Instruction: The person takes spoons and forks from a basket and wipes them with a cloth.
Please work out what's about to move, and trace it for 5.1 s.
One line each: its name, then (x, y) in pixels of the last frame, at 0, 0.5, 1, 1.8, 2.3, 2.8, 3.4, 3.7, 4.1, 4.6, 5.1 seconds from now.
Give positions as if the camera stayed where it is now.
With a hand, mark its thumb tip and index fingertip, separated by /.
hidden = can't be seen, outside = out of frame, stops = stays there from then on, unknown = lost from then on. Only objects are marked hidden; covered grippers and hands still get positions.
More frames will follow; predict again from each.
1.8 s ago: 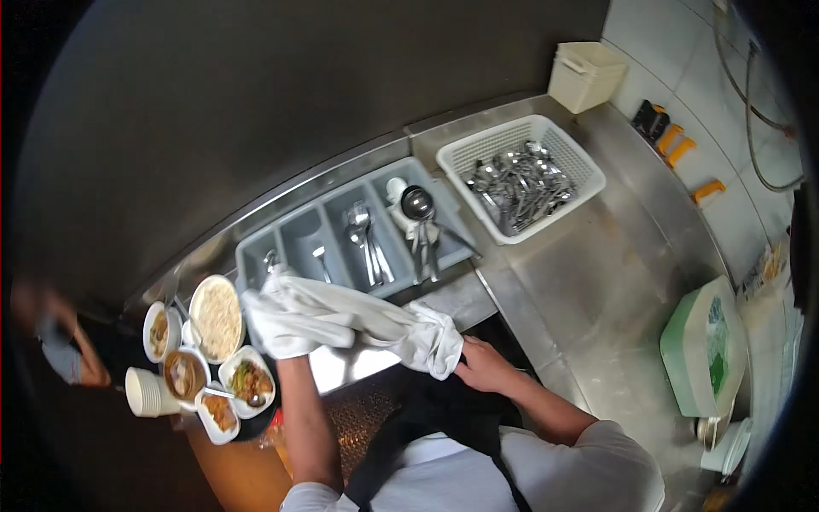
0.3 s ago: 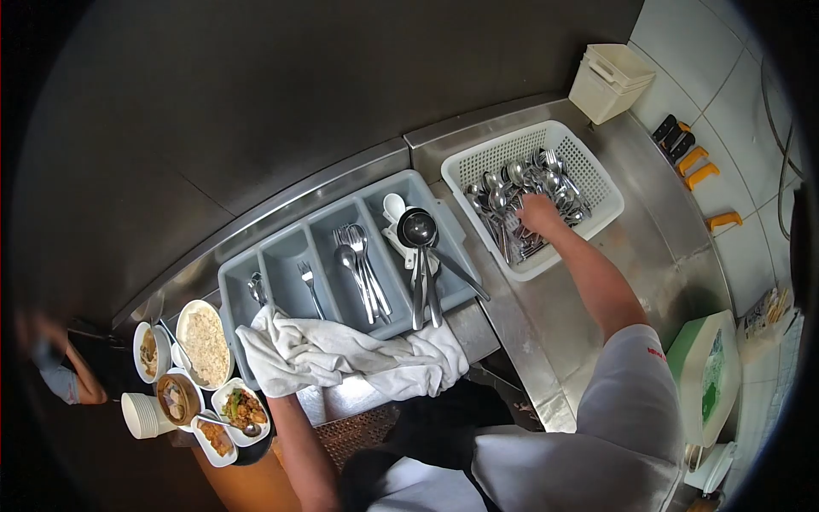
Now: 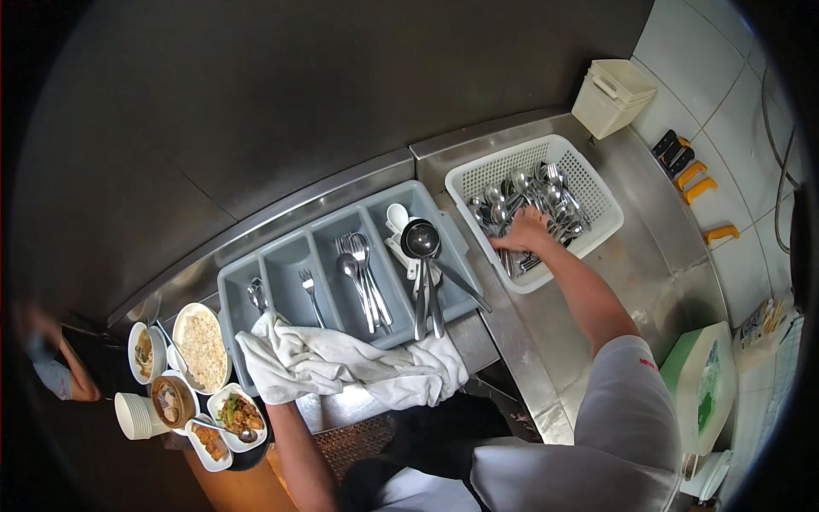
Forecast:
white cloth: (348, 362) (336, 363) (341, 365) (351, 370) (352, 367) (346, 369) (342, 369) (331, 364) (336, 366) (348, 367) (352, 366)
bunch of metal spoons and forks: (518, 207) (510, 205) (512, 216) (518, 217) (518, 221) (518, 219) (514, 214) (510, 218) (507, 216) (497, 219) (556, 190)
right hand: (488, 245)/(523, 212) (484, 215)/(513, 214) (515, 208)/(507, 204) (542, 236)/(539, 233) (535, 212)/(540, 215) (509, 233)/(511, 241) (491, 252)/(522, 211) (497, 241)/(513, 221) (501, 233)/(505, 224) (495, 226)/(509, 207) (543, 184)/(547, 174)

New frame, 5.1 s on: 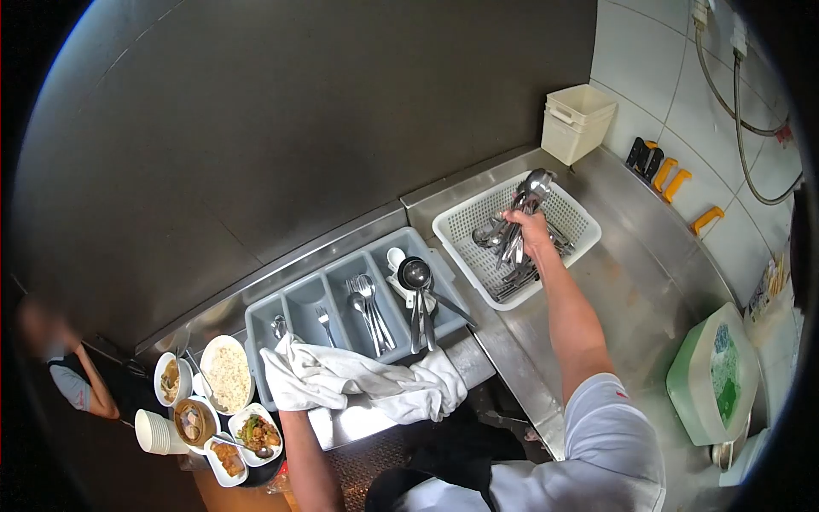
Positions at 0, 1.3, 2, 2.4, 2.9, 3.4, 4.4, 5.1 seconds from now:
white cloth: (358, 379) (359, 380) (374, 438) (397, 411) (365, 417) (384, 455) (372, 470) (324, 466)
bunch of metal spoons and forks: (523, 215) (659, 259) (642, 334) (454, 445) (436, 449) (420, 408) (374, 426) (224, 418)
left hand: (265, 349)/(292, 339) (267, 349)/(294, 343) (356, 440)/(390, 425) (428, 411)/(443, 386) (384, 414)/(396, 406) (414, 465)/(414, 458) (401, 468)/(395, 444) (310, 446)/(299, 418)
right hand: (509, 212)/(513, 203) (642, 246)/(652, 245) (626, 322)/(631, 325) (426, 466)/(434, 451) (415, 478)/(420, 468) (377, 445)/(392, 433) (364, 436)/(369, 385) (386, 459)/(367, 435)

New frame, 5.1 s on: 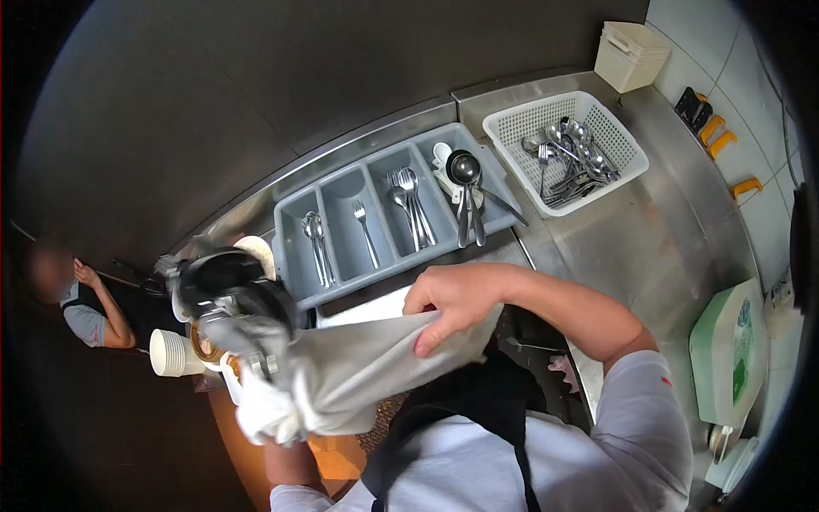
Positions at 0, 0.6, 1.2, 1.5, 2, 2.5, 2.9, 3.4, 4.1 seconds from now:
white cloth: (358, 371) (380, 347) (354, 310) (335, 327) (264, 341) (266, 350) (219, 327) (224, 281) (372, 365)
bunch of metal spoons and forks: (243, 314) (105, 345) (247, 314) (234, 317) (153, 295) (119, 323) (123, 289) (121, 275) (334, 330)
small dark metal ladle: (228, 284) (224, 277) (221, 271) (208, 270) (131, 235) (94, 271) hidden hidden (330, 293)
left hand: (343, 346)/(333, 311) (241, 330)/(227, 300) (303, 349)/(292, 322) (297, 348)/(287, 320) (218, 318)/(209, 286) (157, 350)/(144, 321) (143, 329)/(114, 292) (118, 343)/(113, 288) (375, 385)/(372, 384)
right hand: (435, 360)/(411, 333) (534, 245)/(504, 263) (548, 196)/(527, 189) (474, 318)/(476, 316) (439, 307)/(438, 300) (520, 255)/(517, 247) (388, 326)/(390, 326) (428, 211)/(440, 184) (373, 337)/(374, 326)

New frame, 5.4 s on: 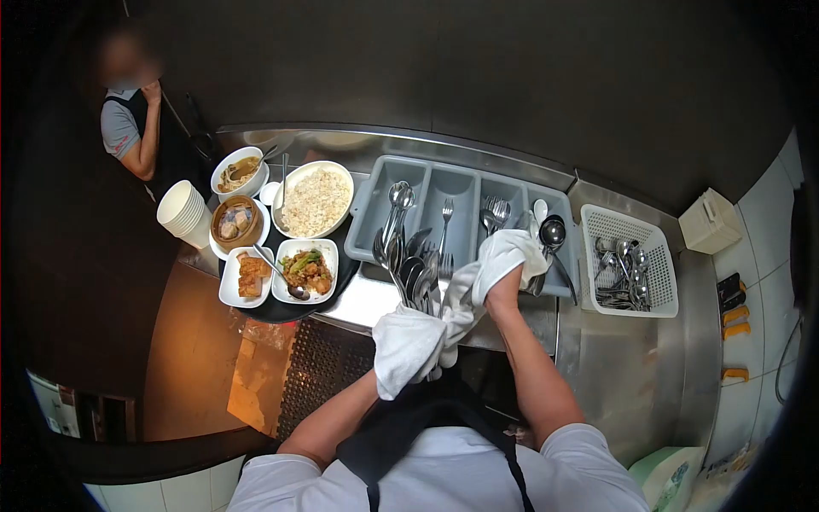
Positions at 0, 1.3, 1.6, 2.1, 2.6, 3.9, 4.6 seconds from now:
white cloth: (442, 317) (419, 316) (413, 319) (418, 323) (393, 325) (442, 320) (433, 326)
bunch of metal spoons and forks: (415, 275) (406, 263) (403, 261) (399, 282) (377, 267) (441, 281) (439, 267)
small dark metal ladle: (418, 246) (417, 238) (409, 235) (404, 255) hidden (450, 258) (445, 264)
left hand: (438, 333)/(440, 340) (429, 327)/(420, 331) (417, 313)/(420, 315) (423, 339)/(412, 345) (407, 314)/(409, 325) (450, 334)/(442, 346) (446, 326)/(441, 323)
right hand: (494, 247)/(496, 238) (429, 277)/(433, 271) (426, 276)/(424, 277) (451, 264)/(448, 253) (410, 287)/(404, 279) (486, 261)/(485, 249) (471, 285)/(461, 280)

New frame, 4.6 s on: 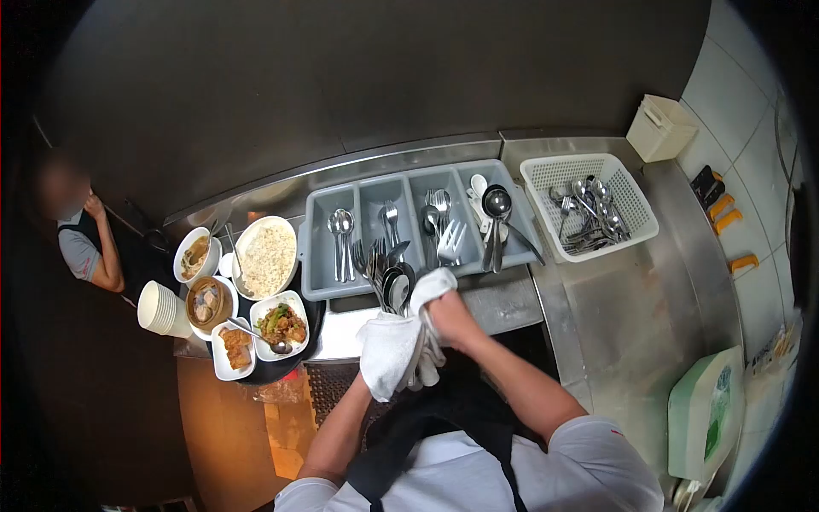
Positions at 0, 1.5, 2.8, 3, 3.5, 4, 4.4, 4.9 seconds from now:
white cloth: (403, 339) (405, 368) (434, 331) (428, 330) (395, 348) (340, 357) (366, 353) (366, 353)
bunch of metal spoons and forks: (389, 282) (403, 348) (423, 269) (421, 275) (368, 299) (314, 314) (336, 322) (339, 305)
small dark metal ladle: (398, 275) (413, 331) (499, 223) (478, 216) stops
left hand: (416, 335)/(412, 333) (423, 367)/(418, 363) (447, 322)/(444, 325) (451, 344)/(446, 341) (418, 354)/(416, 354) (359, 349)/(357, 351) (388, 373)/(378, 368) (388, 354)/(379, 350)
right hand: (425, 288)/(415, 286) (417, 318)/(410, 299) (475, 253)/(465, 262) (450, 292)/(447, 273) (408, 285)/(404, 289) (338, 323)/(329, 306) (371, 262)/(369, 265) (372, 300)/(372, 304)

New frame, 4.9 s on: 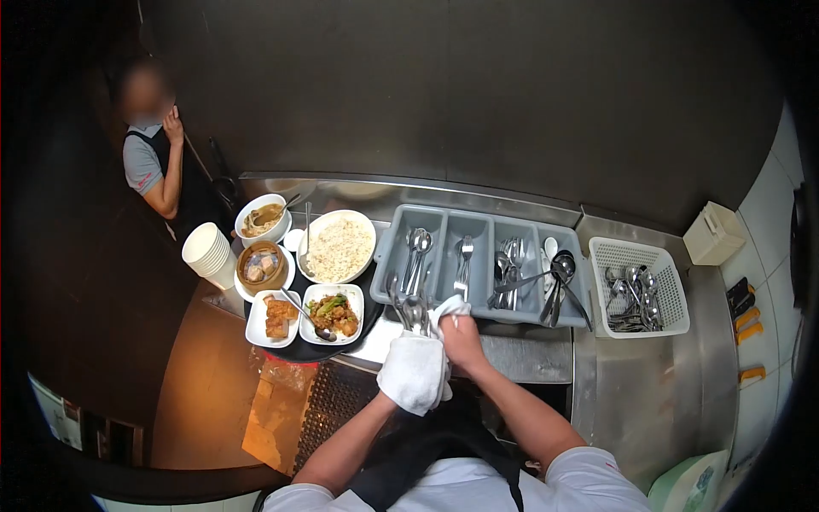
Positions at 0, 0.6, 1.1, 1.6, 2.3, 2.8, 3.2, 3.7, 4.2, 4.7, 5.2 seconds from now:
white cloth: (420, 364) (417, 358) (421, 354) (427, 366) (388, 354) (412, 360) (396, 358) (405, 365) (415, 356) (406, 366) (437, 356)
bunch of metal spoons and forks: (412, 312) (416, 319) (416, 310) (431, 335) (378, 310) (410, 315) (390, 301) (396, 317) (413, 305) (396, 320) (437, 302)
left hand: (442, 369)/(433, 364) (436, 364)/(436, 365) (439, 355)/(430, 356) (440, 359)/(442, 368) (404, 366)/(402, 364) (425, 363)/(425, 359) (413, 352)/(405, 352) (418, 368)/(413, 367) (433, 355)/(432, 351) (429, 380)/(418, 378) (450, 345)/(450, 355)
right hand: (442, 317)/(439, 321) (441, 308)/(438, 302) (443, 301)/(439, 309) (456, 293)/(450, 288) (401, 326)/(395, 315) (447, 281)/(444, 283) (414, 307)/(405, 311) (429, 281)/(426, 286) (429, 312)/(423, 318) (411, 310)/(406, 302) (459, 292)/(451, 301)

